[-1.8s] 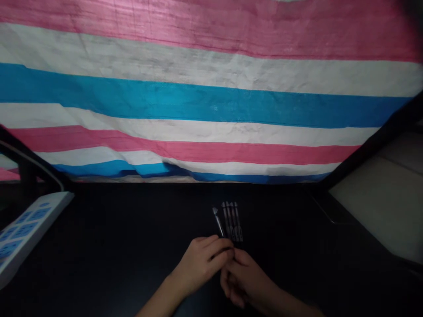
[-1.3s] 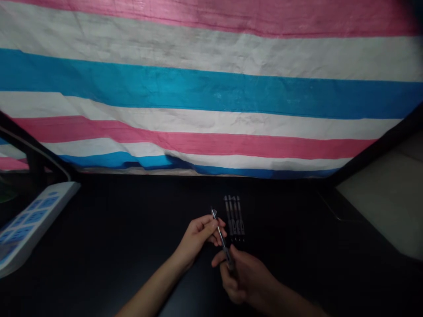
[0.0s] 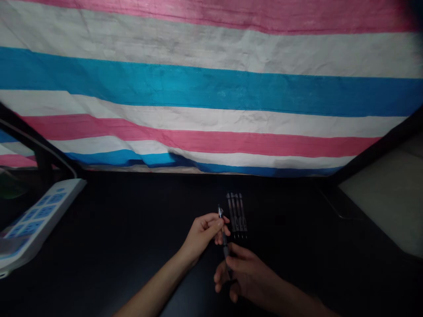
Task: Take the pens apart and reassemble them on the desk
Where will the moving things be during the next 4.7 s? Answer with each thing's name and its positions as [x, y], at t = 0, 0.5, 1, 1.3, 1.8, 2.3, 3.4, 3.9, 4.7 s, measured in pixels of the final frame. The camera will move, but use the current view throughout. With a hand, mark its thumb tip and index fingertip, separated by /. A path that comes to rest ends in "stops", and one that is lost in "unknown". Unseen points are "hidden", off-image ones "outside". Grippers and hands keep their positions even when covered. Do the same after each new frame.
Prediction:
left hand: [226, 219]/[229, 223] [224, 218]/[228, 221] [224, 218]/[227, 221] [224, 218]/[225, 223] [223, 218]/[225, 223] [212, 208]/[216, 212] [226, 222]/[225, 227] [219, 218]/[224, 224] [220, 219]/[223, 225]
right hand: [226, 253]/[219, 255] [227, 249]/[218, 259] [220, 263]/[222, 265] [221, 263]/[224, 264] [222, 258]/[218, 269] [220, 276]/[222, 270] [221, 266]/[223, 266] [229, 243]/[221, 258] [228, 244]/[222, 260]

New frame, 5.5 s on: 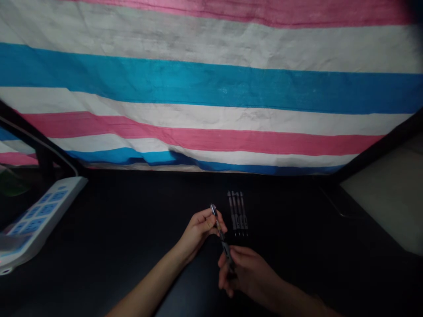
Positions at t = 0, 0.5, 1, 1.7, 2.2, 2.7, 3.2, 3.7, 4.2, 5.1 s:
clear gel pen with grey grip: [223, 239] [223, 239] [225, 244] [226, 242] [222, 238] [223, 237] [221, 235] [218, 230] [215, 217] [227, 209]
left hand: [220, 215]/[222, 222] [220, 216]/[222, 223] [220, 222]/[221, 229] [220, 220]/[222, 225] [223, 216]/[219, 201] [223, 216]/[218, 203] [222, 214]/[217, 203] [218, 209]/[213, 197] [214, 205]/[209, 189] [222, 229]/[232, 228]
right hand: [228, 249]/[221, 265] [229, 245]/[220, 258] [229, 252]/[225, 276] [230, 247]/[214, 265] [229, 250]/[225, 261] [228, 247]/[227, 263] [229, 250]/[227, 262] [228, 251]/[225, 262] [231, 258]/[227, 265] [235, 236]/[232, 238]

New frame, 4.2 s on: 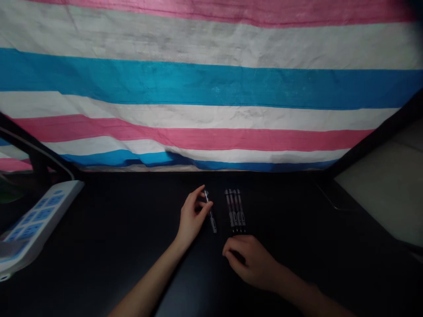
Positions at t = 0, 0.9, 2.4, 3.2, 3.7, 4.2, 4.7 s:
clear gel pen with grey grip: [211, 214] [222, 206] [214, 212] stops
clear gel pen with grey grip: [230, 210] [230, 210] [217, 240] [217, 239] [214, 238] stops
left hand: [211, 203]/[206, 187] [220, 226]/[230, 225] [213, 208]/[216, 214] [213, 207]/[219, 212] [209, 211]/[214, 224] stops
right hand: [229, 253]/[225, 260] [232, 232]/[229, 234] [223, 252]/[213, 269] [223, 251]/[212, 267] [215, 260]/[221, 275] [219, 251]/[214, 259] [219, 260]/[219, 262]

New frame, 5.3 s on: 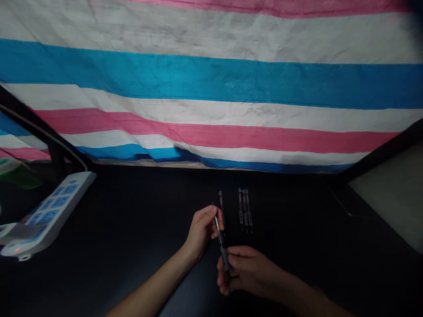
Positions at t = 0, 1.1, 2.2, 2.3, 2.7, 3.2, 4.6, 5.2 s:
clear gel pen with grey grip: [221, 240] [220, 239] [223, 239] [222, 240] [220, 239] [218, 236] [221, 235] [218, 225]
left hand: [219, 206]/[223, 220] [216, 203]/[220, 216] [216, 208]/[222, 221] [215, 209]/[221, 222] [212, 208]/[219, 222] [211, 207]/[217, 219] [212, 207]/[220, 219] [219, 209]/[211, 190]
right hand: [226, 255]/[219, 265] [224, 283]/[224, 270] [224, 272]/[227, 264] [223, 265]/[228, 262] [228, 246]/[222, 264] [226, 250]/[223, 256] [228, 253]/[226, 271] [231, 241]/[225, 249]

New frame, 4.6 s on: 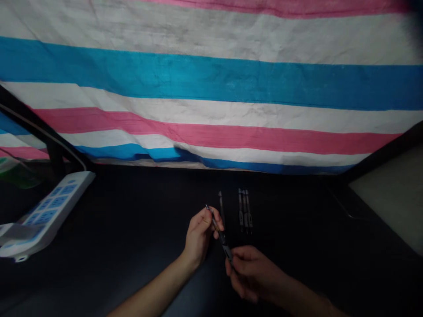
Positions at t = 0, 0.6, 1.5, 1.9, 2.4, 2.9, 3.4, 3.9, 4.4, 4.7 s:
clear gel pen with grey grip: [221, 210] [221, 210] [221, 210] [221, 210] [221, 210] [221, 210] [221, 210] [221, 210] [233, 208] [233, 208]
clear gel pen with grey grip: [221, 237] [219, 226] [218, 225] [218, 226] [216, 224] [214, 220] [218, 214] [221, 212] [228, 208] [229, 208]
left hand: [213, 208]/[220, 221] [219, 211]/[211, 191] [218, 207]/[210, 191] [218, 207]/[212, 193] [217, 205]/[210, 193] [214, 202]/[208, 192] [215, 203]/[209, 187] [230, 243]/[236, 222] [232, 233]/[240, 217] [232, 233]/[239, 219]
right hand: [229, 255]/[226, 273] [232, 242]/[226, 250] [232, 247]/[228, 253] [231, 246]/[229, 251] [232, 248]/[228, 253] [232, 250]/[228, 253] [232, 250]/[227, 253] [248, 233]/[239, 231] [242, 231]/[235, 229] [242, 231]/[237, 235]

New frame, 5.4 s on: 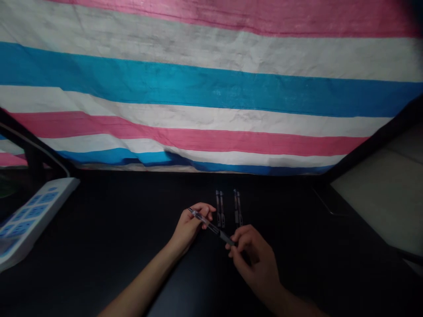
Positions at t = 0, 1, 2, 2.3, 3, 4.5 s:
clear gel pen with grey grip: [215, 230] [216, 239] [217, 237] [217, 237] [215, 236] [210, 232]
left hand: [210, 208]/[215, 210] [210, 208]/[213, 221] [211, 209]/[215, 215] [212, 209]/[215, 217] [211, 209]/[214, 216] [194, 197]/[198, 203]
right hand: [234, 248]/[241, 256] [217, 257]/[215, 272] [221, 246]/[213, 262] [218, 258]/[223, 259] [219, 253]/[218, 256] [219, 272]/[225, 265]

